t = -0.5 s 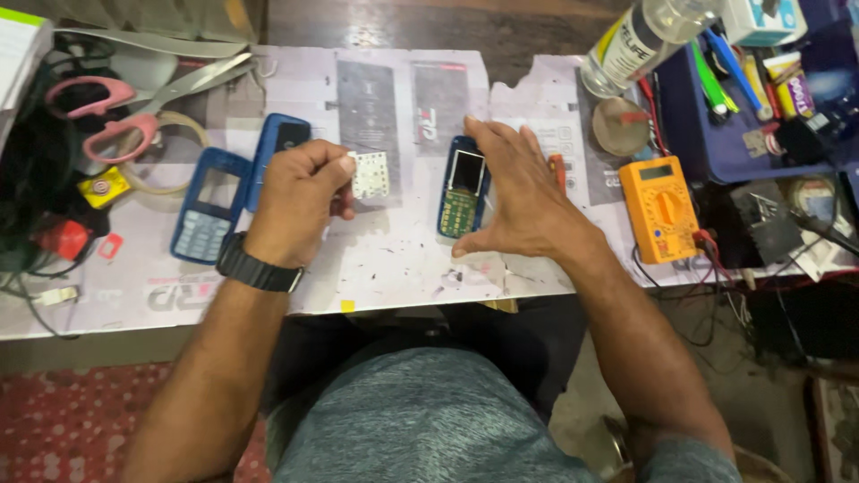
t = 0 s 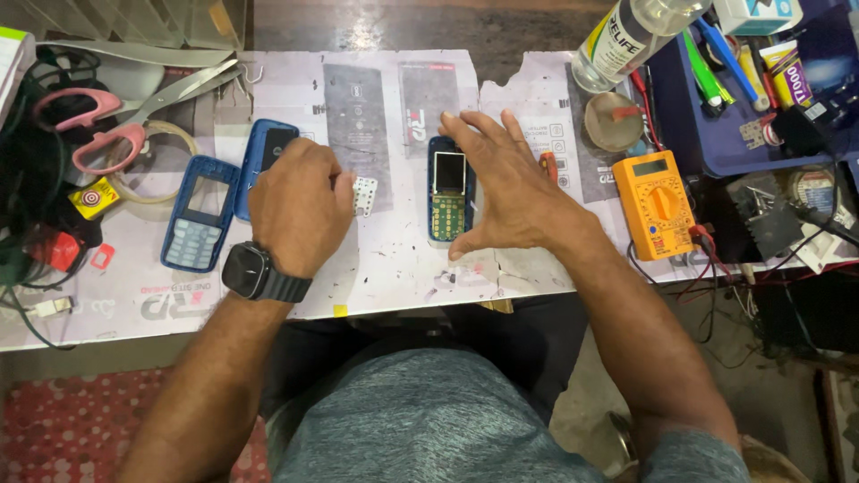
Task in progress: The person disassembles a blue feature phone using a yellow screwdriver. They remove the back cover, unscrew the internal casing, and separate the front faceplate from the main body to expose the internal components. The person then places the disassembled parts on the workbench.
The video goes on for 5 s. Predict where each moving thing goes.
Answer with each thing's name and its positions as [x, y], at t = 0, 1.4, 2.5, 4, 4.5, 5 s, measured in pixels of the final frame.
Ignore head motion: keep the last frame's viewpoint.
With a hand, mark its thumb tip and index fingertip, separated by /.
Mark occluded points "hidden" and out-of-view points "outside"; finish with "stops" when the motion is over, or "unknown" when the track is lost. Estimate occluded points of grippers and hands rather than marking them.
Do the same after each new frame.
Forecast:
blue toothbrush: [726, 62] [726, 62] [726, 62] hidden [732, 23] [689, 182]
left hand: [350, 176]/[336, 180] [380, 180]/[361, 163] [394, 156]/[391, 156] [391, 158]/[386, 159] [396, 141]/[391, 142] [599, 82]/[625, 26]
right hand: [455, 263]/[448, 115] outside [472, 231]/[494, 233] unknown

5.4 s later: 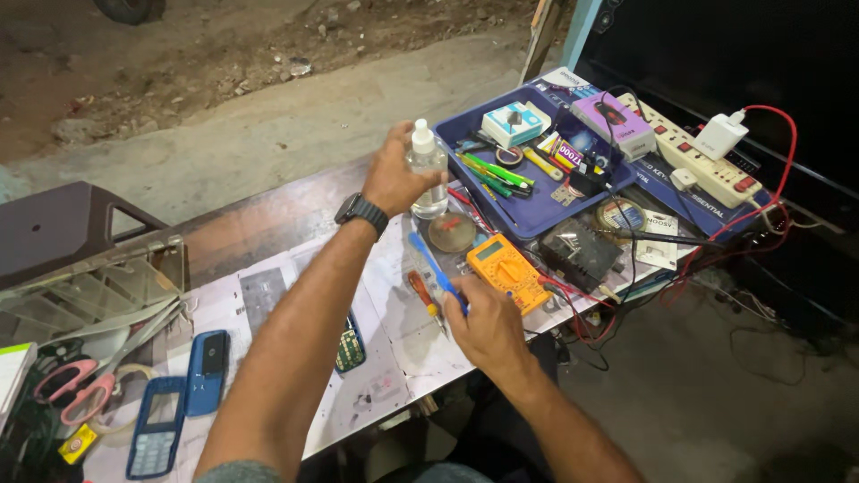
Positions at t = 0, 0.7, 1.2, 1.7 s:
blue phone body with exposed circuit board: [349, 341] [349, 341] [331, 297] [279, 309]
blue toothbrush: [438, 270] [348, 304] stops
clear plastic bottle with white nozzle: [427, 174] [343, 208] [327, 202] [327, 202]
left hand: [443, 175]/[411, 122] [352, 204]/[337, 176] [257, 306]/[264, 301] [208, 293]/[265, 287]
right hand: [445, 296]/[451, 285] [379, 307]/[390, 271] [311, 336]/[320, 267] [336, 219]/[344, 154]

